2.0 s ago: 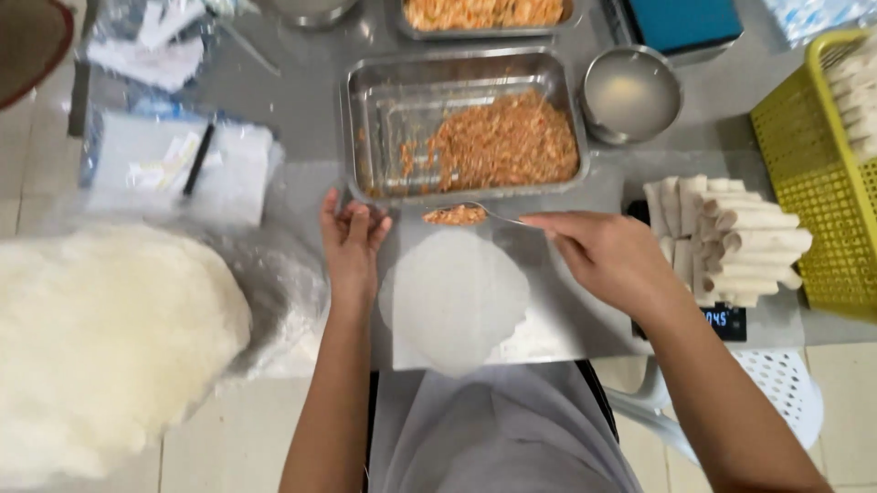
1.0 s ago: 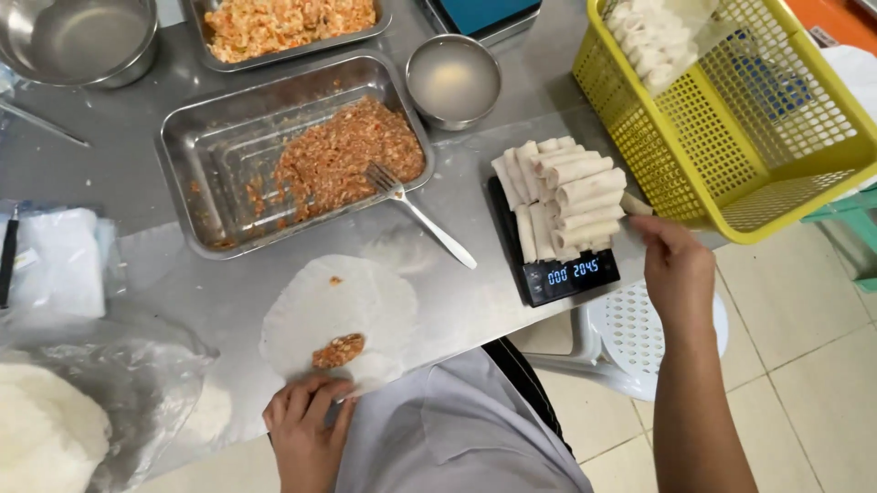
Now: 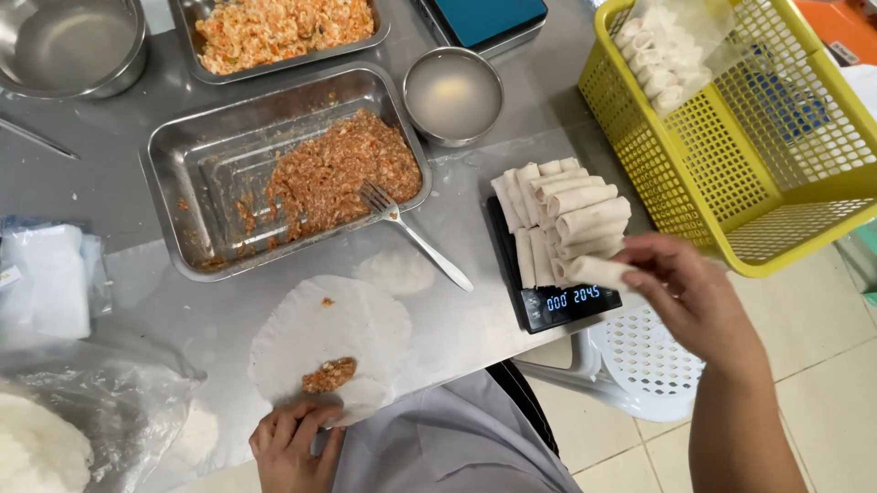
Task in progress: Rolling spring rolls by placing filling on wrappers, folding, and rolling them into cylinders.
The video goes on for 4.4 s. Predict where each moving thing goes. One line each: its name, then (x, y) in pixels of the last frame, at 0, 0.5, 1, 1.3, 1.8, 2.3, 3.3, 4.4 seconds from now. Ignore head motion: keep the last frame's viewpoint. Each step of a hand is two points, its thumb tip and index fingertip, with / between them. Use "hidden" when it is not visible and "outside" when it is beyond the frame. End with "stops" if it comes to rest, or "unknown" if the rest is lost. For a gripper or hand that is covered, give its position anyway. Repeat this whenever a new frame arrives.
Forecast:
white spring roll: (600, 273) (581, 261) (582, 262) (583, 262) (647, 276) (655, 258) (651, 260) (636, 288)
left hand: (338, 422)/(334, 412) (337, 421)/(336, 412) (338, 421)/(335, 409) (339, 422)/(335, 412) (417, 385)/(407, 377) (556, 270)/(548, 264) (570, 276)/(559, 263) (568, 269)/(565, 265)
right hand: (627, 280)/(624, 249) (598, 275)/(593, 245) (586, 275)/(596, 240) (602, 265)/(601, 247) (641, 285)/(654, 266) (615, 250)/(622, 234) (612, 240)/(621, 242) (603, 265)/(610, 248)

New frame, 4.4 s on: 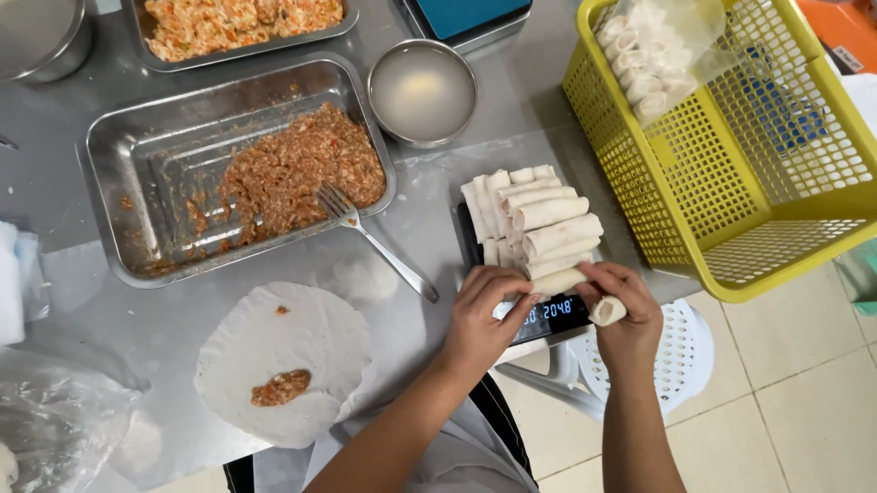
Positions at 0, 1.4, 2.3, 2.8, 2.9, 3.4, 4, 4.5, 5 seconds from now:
round wrapper made into a spring roll: (282, 364) (282, 364) (282, 364) (285, 352) (288, 351) (307, 349) (284, 359) (275, 362) (298, 349)
white spring roll: (608, 311) (562, 281) stops
left hand: (536, 288)/(532, 285) (530, 295)/(525, 282) (295, 442)/(294, 434) (265, 355)/(269, 347) (252, 343)/(260, 329) (262, 229)/(259, 232) (281, 415)/(278, 407) (214, 419)/(223, 401) (288, 391)/(304, 380)
right hand: (577, 283)/(585, 265) (582, 282)/(570, 262) (378, 458)/(361, 454) (258, 419)/(246, 399) (263, 416)/(248, 402) (278, 414)/(258, 402) (289, 409)/(288, 400) (244, 413)/(239, 402) (331, 379)/(329, 373)

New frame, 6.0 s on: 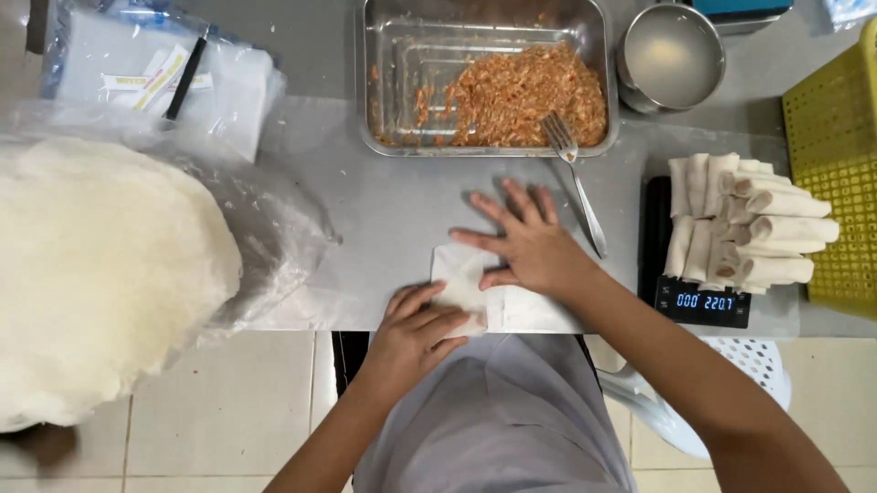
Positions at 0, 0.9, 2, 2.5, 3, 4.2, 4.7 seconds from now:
round wrapper made into a spring roll: (460, 288) (458, 265) (613, 343) (788, 252) stops
small clear plastic bag: hidden hidden hidden hidden (219, 105) (520, 253) (556, 239)
left hand: (466, 337)/(468, 318) (456, 274)/(446, 273) (247, 130)/(256, 112) (225, 121)/(242, 112) (224, 94)/(221, 93) (568, 323)/(583, 316) (535, 299)/(559, 273)
right hand: (477, 295)/(454, 235) (462, 293)/(462, 281) (632, 355)/(640, 329) (868, 290)/outside (600, 388)/(573, 379) (564, 337)/(548, 321) (552, 321)/(539, 282)

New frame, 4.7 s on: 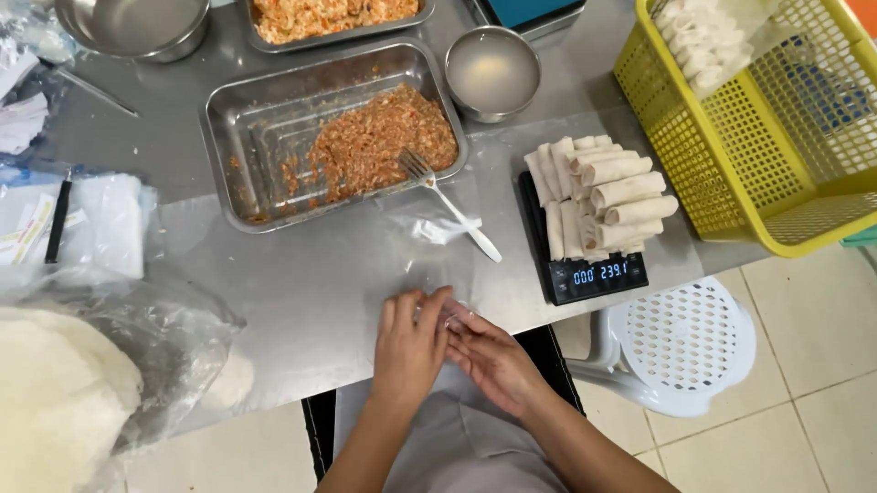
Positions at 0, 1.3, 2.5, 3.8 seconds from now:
round wrapper made into a spring roll: (641, 210) (757, 216) hidden hidden
small clear plastic bag: (436, 260) (353, 298) stops
bunch of white spring rolls: hidden hidden (643, 290) (672, 274)
left hand: (437, 321)/(447, 291) (638, 213)/(659, 194) (628, 249)/(648, 212) (659, 283)/(669, 241)
right hand: (459, 337)/(444, 302) (763, 219)/(771, 205) (646, 268)/(631, 252) (661, 267)/(651, 245)

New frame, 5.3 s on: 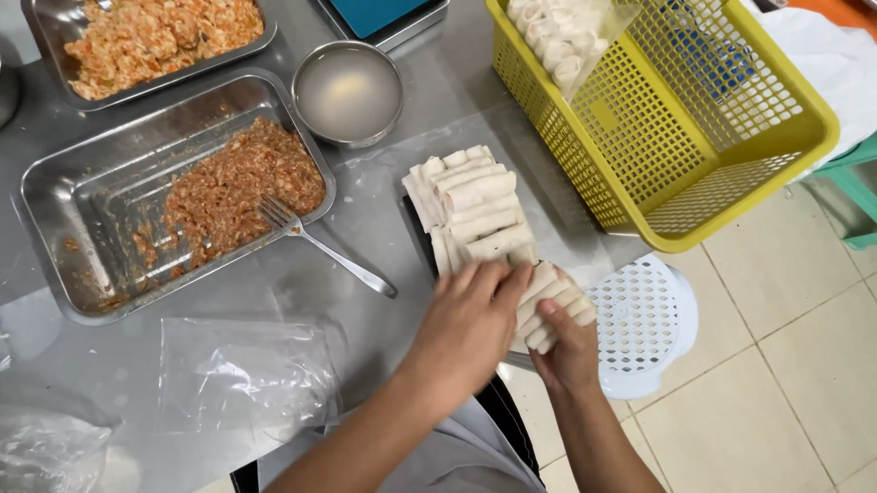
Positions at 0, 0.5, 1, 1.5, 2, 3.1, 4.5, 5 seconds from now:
small clear plastic bag: (251, 374) (251, 374) (251, 374) (251, 374) (251, 374) (249, 384) (229, 398) (263, 376)
bunch of white spring rolls: (554, 307) (555, 308) (414, 385) outside (130, 479) (335, 488) (308, 423) (328, 376)
left hand: (510, 302)/(530, 266) (436, 265)/(461, 245) (265, 360)/(323, 322) outside/(230, 453) outside/(70, 412) (261, 445)/(237, 481) (288, 452)/(269, 420) (318, 412)/(306, 377)
right hand: (537, 298)/(542, 268) (559, 296)/(554, 274) (411, 386)/(400, 335) outside/(331, 437) outside/(121, 444) outside/(340, 439) (313, 466)/(308, 392) (330, 409)/(335, 355)

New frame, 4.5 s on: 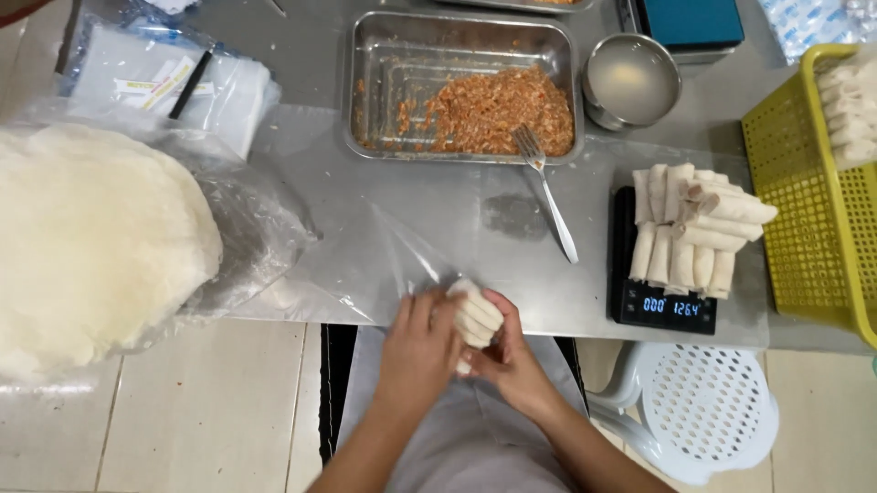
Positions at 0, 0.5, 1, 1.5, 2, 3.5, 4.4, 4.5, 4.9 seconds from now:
small clear plastic bag: (397, 267) (432, 264) (440, 249) (449, 255) (461, 265) (454, 270) (470, 260) (490, 264) (489, 243)
bunch of white spring rolls: (473, 318) (507, 289) (502, 279) (488, 284) (461, 273) (437, 244) (460, 229) (464, 229) (479, 231)
white spring roll: (740, 210) (740, 210) (740, 210) (740, 210) (740, 210) (740, 210) (740, 210) (740, 210) (799, 229)
left hand: (451, 331)/(461, 295) (492, 313)/(508, 277) (510, 304)/(521, 288) (527, 333)/(539, 316) (506, 350)/(520, 317) (424, 263)/(438, 236) (448, 260)/(462, 223) (489, 243)/(503, 214) (710, 216)/(735, 196)
right hand: (464, 354)/(482, 294) (498, 317)/(516, 277) (502, 320)/(515, 278) (507, 318)/(518, 273) (487, 319)/(499, 259) (468, 316)/(451, 310) (598, 353)/(572, 332) (712, 280)/(699, 228) (779, 232)/(811, 209)

